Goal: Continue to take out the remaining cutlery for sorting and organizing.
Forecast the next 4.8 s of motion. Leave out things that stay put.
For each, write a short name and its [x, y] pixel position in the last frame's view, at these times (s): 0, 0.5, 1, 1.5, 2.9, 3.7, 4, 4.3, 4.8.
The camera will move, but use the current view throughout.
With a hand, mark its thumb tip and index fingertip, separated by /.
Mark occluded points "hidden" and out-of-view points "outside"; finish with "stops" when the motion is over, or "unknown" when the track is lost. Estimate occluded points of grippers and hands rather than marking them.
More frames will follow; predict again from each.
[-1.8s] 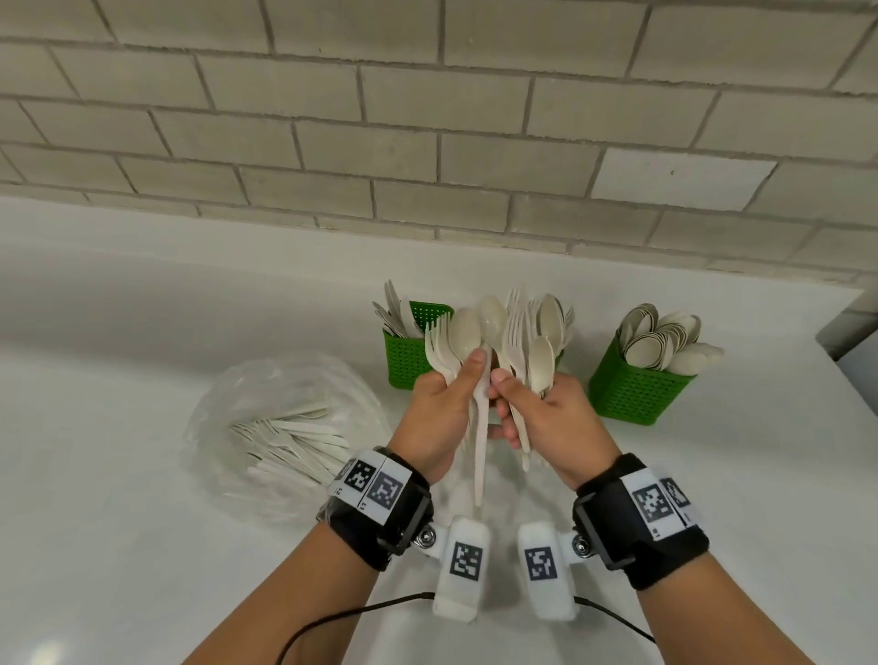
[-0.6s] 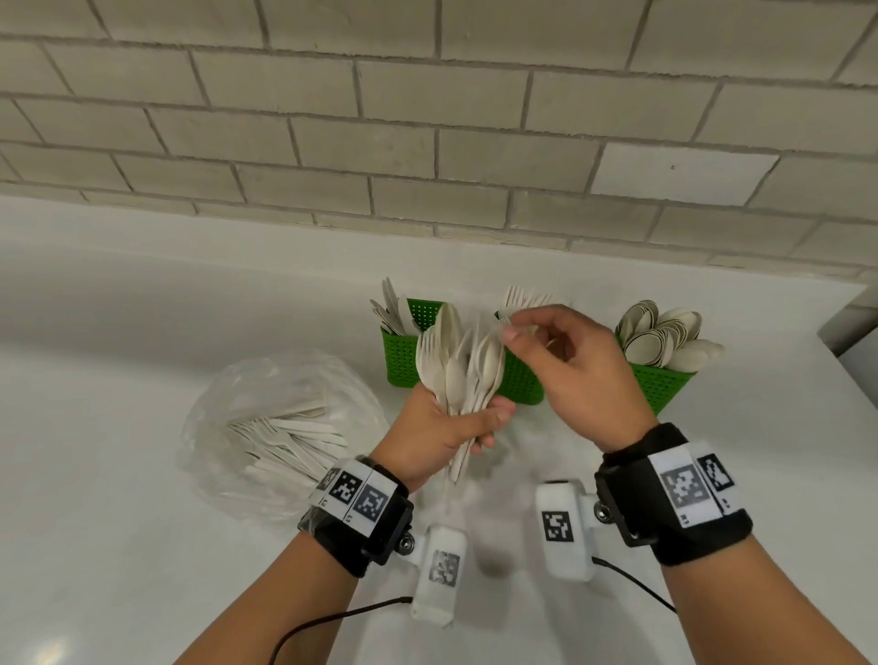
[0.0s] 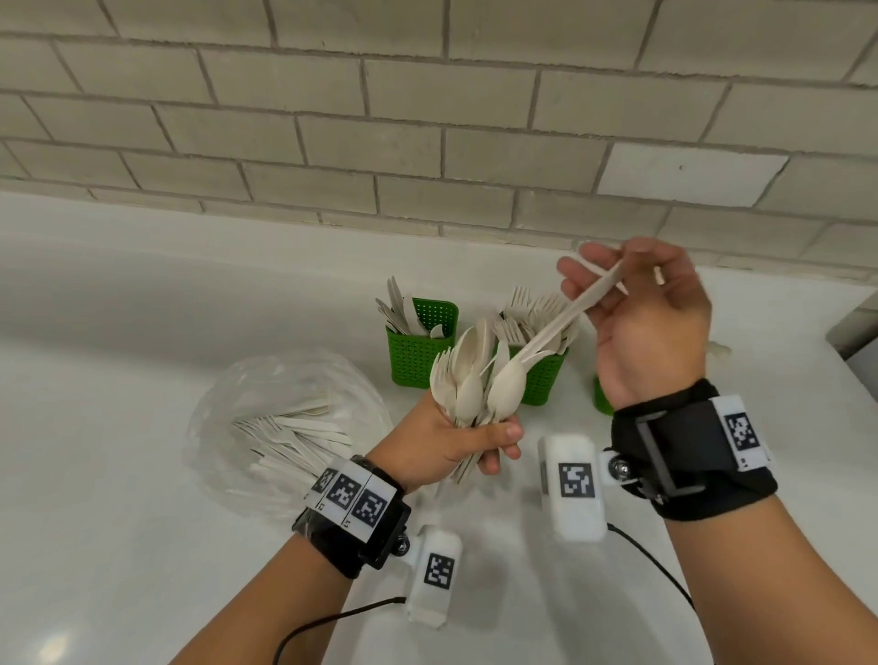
bunch of white plastic spoons and mixed cutlery: [475, 387] [468, 392] [465, 388] [455, 381] [457, 378] [444, 374] [416, 350] [457, 363] [456, 357]
small bunch of white plastic knives: [576, 307] [549, 301] [561, 284] [528, 356] [549, 292] [512, 375] [523, 375] [502, 390] [484, 411]
left hand: [516, 427]/[514, 422] [506, 427]/[508, 427] [506, 428]/[512, 424] [501, 407]/[522, 403] [491, 410]/[493, 420] [500, 411]/[496, 385] [475, 370]/[469, 352] [508, 410]/[499, 376] [496, 392]/[487, 388]
right hand: [626, 255]/[624, 249] [489, 322]/[499, 322] [554, 266]/[541, 288] [465, 368]/[483, 386] [512, 289]/[519, 300] [479, 360]/[481, 389] [476, 365]/[504, 393] [475, 405]/[471, 420] [460, 430]/[457, 408]

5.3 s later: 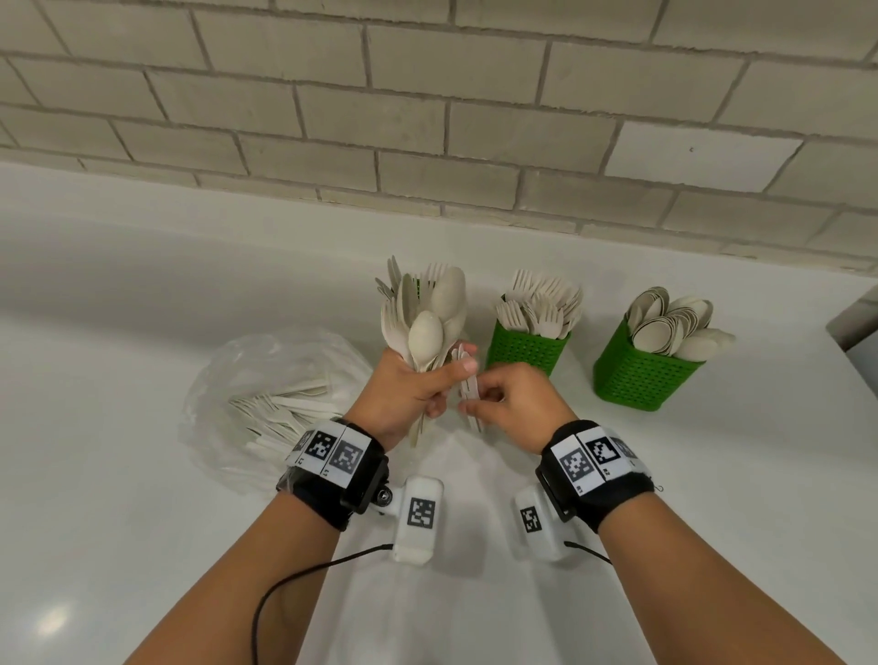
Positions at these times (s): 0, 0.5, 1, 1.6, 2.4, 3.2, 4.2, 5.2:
bunch of white plastic spoons and mixed cutlery: [425, 329] [315, 303] [341, 288] [497, 322] [506, 344] [437, 327] [456, 324] [452, 317]
small bunch of white plastic knives: [469, 387] [462, 243] hidden hidden hidden hidden hidden hidden
small bunch of white plastic forks: hidden hidden hidden hidden [550, 372] [528, 348] [492, 310] [545, 317]
left hand: [474, 361]/[470, 351] [370, 322]/[375, 318] [357, 296]/[386, 316] [488, 380]/[482, 348] [539, 368]/[554, 378] [472, 343]/[480, 352] [475, 363]/[459, 326] [482, 344]/[496, 362]
right hand: [458, 404]/[479, 412] [442, 262]/[453, 256] [428, 249]/[441, 252] [467, 330]/[485, 310] [553, 348]/[559, 325] [529, 322]/[530, 314] [456, 333]/[467, 340] [503, 320]/[498, 340]

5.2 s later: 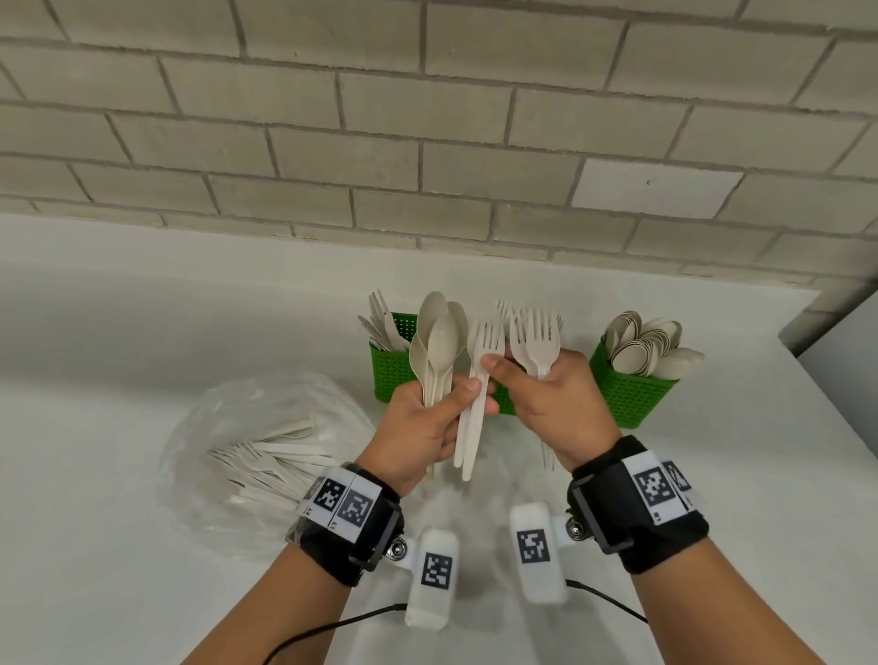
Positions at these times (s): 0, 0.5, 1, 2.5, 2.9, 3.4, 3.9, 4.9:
bunch of white plastic spoons and mixed cutlery: [440, 354] [444, 360] [447, 357] [478, 246] [462, 238] [495, 260] [487, 350] [514, 388]
left hand: [472, 380]/[486, 396] [476, 379]/[481, 376] [478, 380]/[485, 405] [501, 268]/[494, 297] [456, 239]/[489, 268] [487, 275]/[510, 310] [496, 361]/[510, 395] [523, 405]/[530, 404]
right hand: [491, 354]/[488, 375] [491, 360]/[480, 356] [475, 361]/[482, 380] [515, 301]/[518, 258] [486, 332]/[503, 280] [519, 271]/[508, 285] [508, 351]/[504, 364] [661, 399]/[647, 376]

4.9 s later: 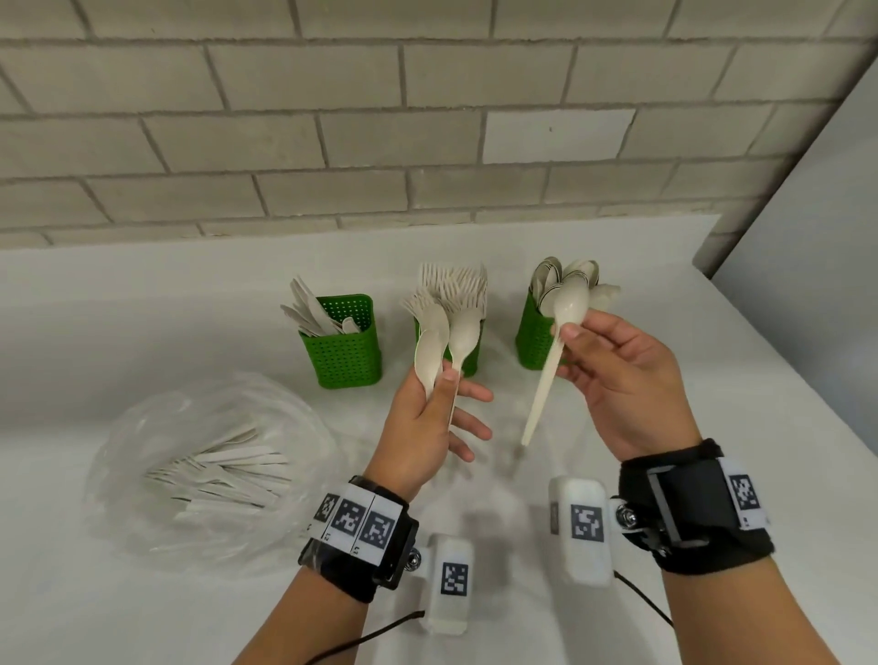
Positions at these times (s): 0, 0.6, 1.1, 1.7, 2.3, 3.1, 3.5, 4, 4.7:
bunch of white plastic spoons and mixed cutlery: [444, 348] [450, 358] [447, 349] [441, 348] [446, 341] [433, 365] [436, 354] [451, 371] [503, 352]
left hand: [455, 363]/[463, 362] [461, 373]/[478, 368] [444, 357]/[468, 380] [447, 366]/[464, 363] [435, 350]/[461, 361] [440, 350]/[461, 357] [463, 355]/[441, 323] [472, 360]/[484, 359] [517, 370]/[532, 329]
right hand: [572, 331]/[561, 314] [526, 337]/[520, 330] [474, 335]/[464, 362] [449, 343]/[445, 353] [433, 350]/[441, 367] [419, 395]/[424, 401] [422, 400]/[415, 385] [435, 404]/[427, 384] [473, 377]/[473, 377]

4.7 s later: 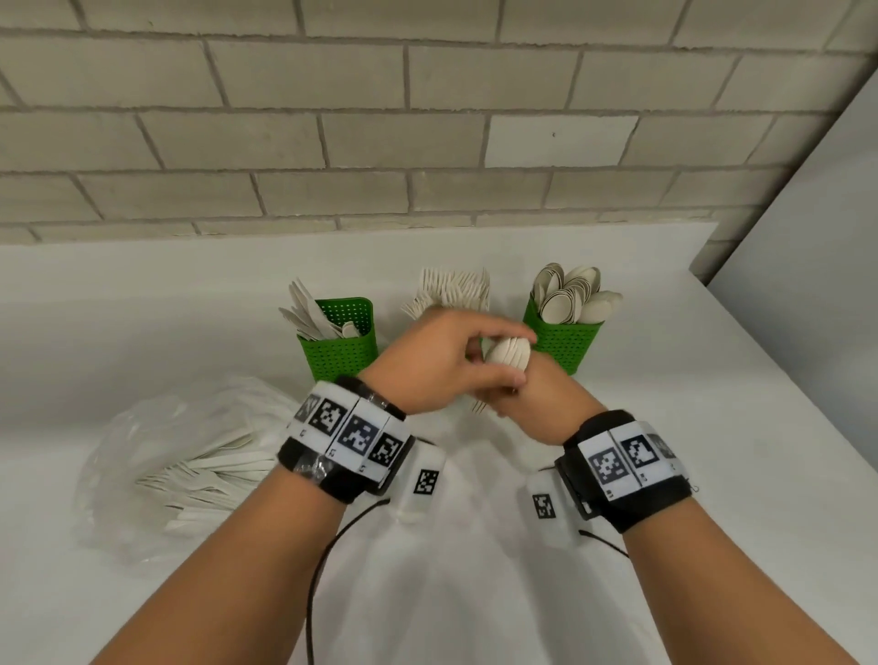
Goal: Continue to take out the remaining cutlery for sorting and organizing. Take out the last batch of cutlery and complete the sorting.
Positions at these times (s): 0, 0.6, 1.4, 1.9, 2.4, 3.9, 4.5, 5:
bunch of white plastic spoons and mixed cutlery: [506, 359] [625, 201] hidden hidden hidden hidden hidden hidden
bunch of white plastic forks and knives: [209, 483] [209, 483] [209, 483] [209, 483] [209, 483] [184, 446] [224, 375] [216, 427]
left hand: [522, 378]/[536, 336] [648, 203]/[662, 171] [598, 228]/[596, 249] [632, 240]/[604, 261] [588, 269]/[583, 252] [132, 394]/[143, 389] [125, 433]/[113, 437] [256, 458]/[205, 376]
right hand: [475, 384]/[476, 384] [583, 244]/[590, 251] [618, 183]/[583, 173] [616, 207]/[587, 196] [593, 244]/[572, 227] [182, 504]/[198, 445] [185, 376]/[208, 359] [206, 456]/[205, 425]

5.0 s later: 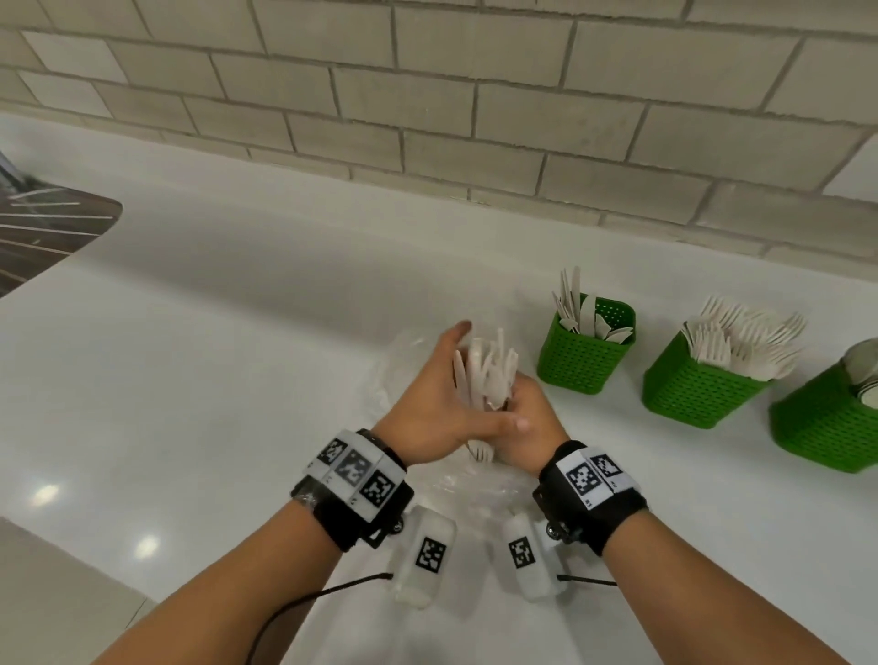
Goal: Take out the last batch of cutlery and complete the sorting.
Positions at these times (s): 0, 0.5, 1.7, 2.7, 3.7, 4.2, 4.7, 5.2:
bunch of white plastic forks and knives: [484, 384] [703, 396] [742, 475] [704, 451] [720, 467] [697, 466] [698, 448] [695, 441]
white plastic fork: hidden hidden [822, 473] [780, 461] [798, 439] [866, 443] [810, 425] [843, 421]
white plastic knife: hidden hidden hidden hidden [736, 481] [763, 463] [838, 447] [869, 439]
white plastic spoon: hidden hidden hidden hidden [716, 540] [704, 476] [699, 465] [732, 457]
left hand: [521, 427]/[485, 335] [757, 431]/[721, 381] [762, 488]/[762, 477] [727, 464]/[717, 449] [738, 489]/[755, 465] [707, 487]/[717, 475] [717, 461]/[713, 459] [723, 459]/[710, 449]
right hand: [461, 404]/[463, 375] [643, 410]/[632, 388] [862, 416]/[856, 424] [762, 461]/[772, 459] [739, 472]/[736, 480] [783, 440]/[799, 427] [769, 428]/[773, 477] [802, 414]/[791, 421]

